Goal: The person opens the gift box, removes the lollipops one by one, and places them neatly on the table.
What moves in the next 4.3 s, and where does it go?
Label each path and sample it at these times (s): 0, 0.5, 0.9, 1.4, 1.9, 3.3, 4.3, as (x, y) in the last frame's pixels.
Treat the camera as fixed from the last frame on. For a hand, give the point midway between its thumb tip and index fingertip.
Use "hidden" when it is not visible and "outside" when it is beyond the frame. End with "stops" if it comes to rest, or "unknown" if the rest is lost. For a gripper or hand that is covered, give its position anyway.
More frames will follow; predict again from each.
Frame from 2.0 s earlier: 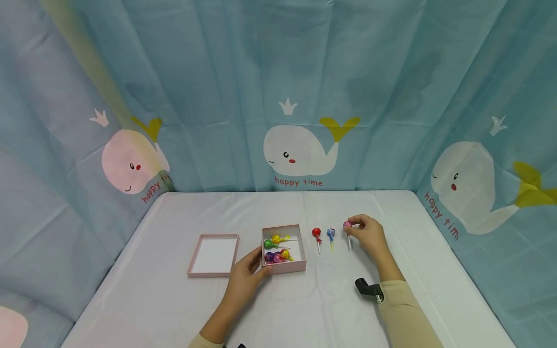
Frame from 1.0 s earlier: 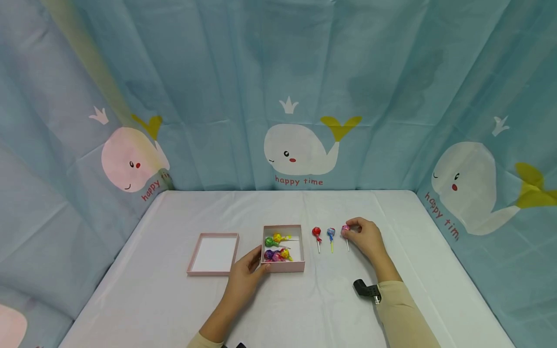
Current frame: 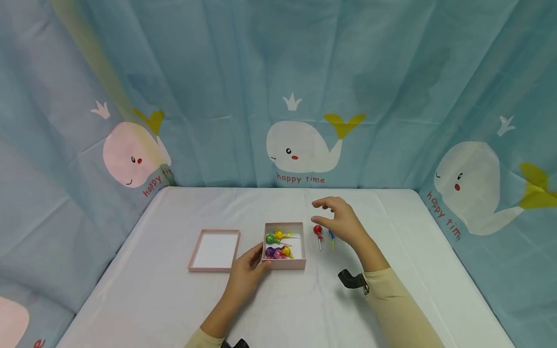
purple lollipop: (271, 251) (271, 251) (271, 251) (271, 251) (270, 250) (276, 232) (328, 221)
right hand: (307, 213) (275, 228) (266, 240) (262, 248) (261, 252) (268, 235) (321, 222)

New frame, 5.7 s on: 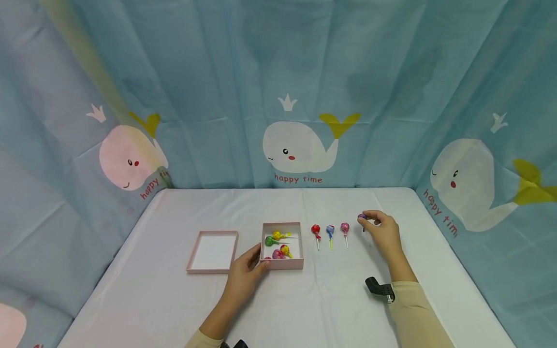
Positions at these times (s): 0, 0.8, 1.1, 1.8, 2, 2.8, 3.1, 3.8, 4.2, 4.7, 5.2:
purple lollipop: (363, 219) (359, 227) stops
right hand: (357, 217) (355, 225) (356, 226) (354, 219) (350, 216) (307, 223) (290, 231) (273, 247) (270, 257) (268, 261) (269, 262)

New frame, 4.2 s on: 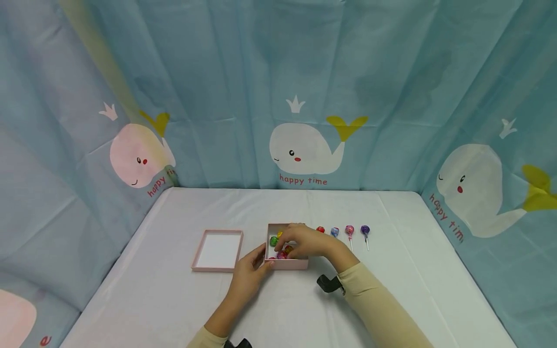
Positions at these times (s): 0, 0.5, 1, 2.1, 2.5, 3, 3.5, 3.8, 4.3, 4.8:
pink lollipop: (281, 254) (282, 255) (282, 254) (307, 233) (331, 233) (361, 223) (380, 220) (383, 225) (380, 232) (380, 233)
right hand: (275, 257) (273, 261) (273, 262) (300, 233) (325, 233) (357, 222) (378, 217) (381, 222) (378, 228) (378, 229)

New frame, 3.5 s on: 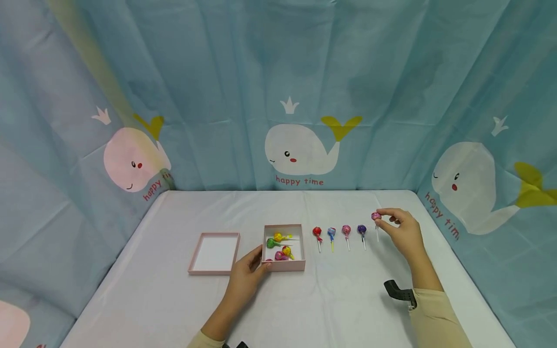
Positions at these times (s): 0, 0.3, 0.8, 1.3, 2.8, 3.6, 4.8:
pink lollipop: (376, 219) (379, 224) (376, 231) (376, 233) hidden (374, 233) (374, 233)
right hand: (374, 216) (377, 221) (374, 227) (374, 228) (340, 217) (288, 228) (267, 258)

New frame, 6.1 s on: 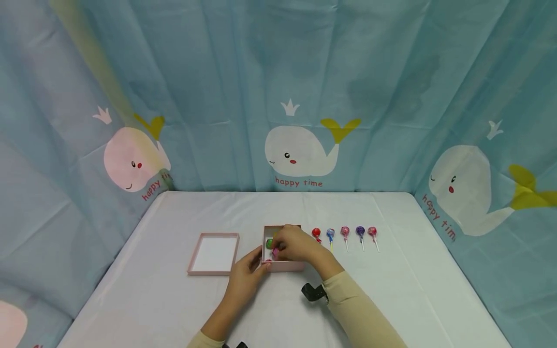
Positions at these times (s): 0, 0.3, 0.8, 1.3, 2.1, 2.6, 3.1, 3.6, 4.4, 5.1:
pink lollipop: (276, 253) (276, 244) (285, 232) (307, 237) (321, 257) (320, 261) stops
right hand: (267, 255) (265, 246) (275, 232) (298, 235) (314, 255) (312, 260) (313, 261) (313, 261) (316, 264) (314, 258)

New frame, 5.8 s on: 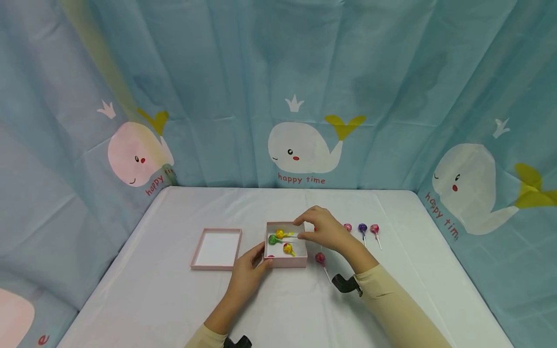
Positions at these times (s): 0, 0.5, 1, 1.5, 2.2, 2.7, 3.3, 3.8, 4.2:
yellow and red lollipop: (289, 249) (289, 249) (289, 249) (288, 250) (287, 237) (301, 227) (321, 233) (331, 240) (333, 247)
right hand: (290, 233) (281, 239) (279, 247) (280, 251) (278, 236) (293, 226) (316, 232) (325, 240) (328, 248)

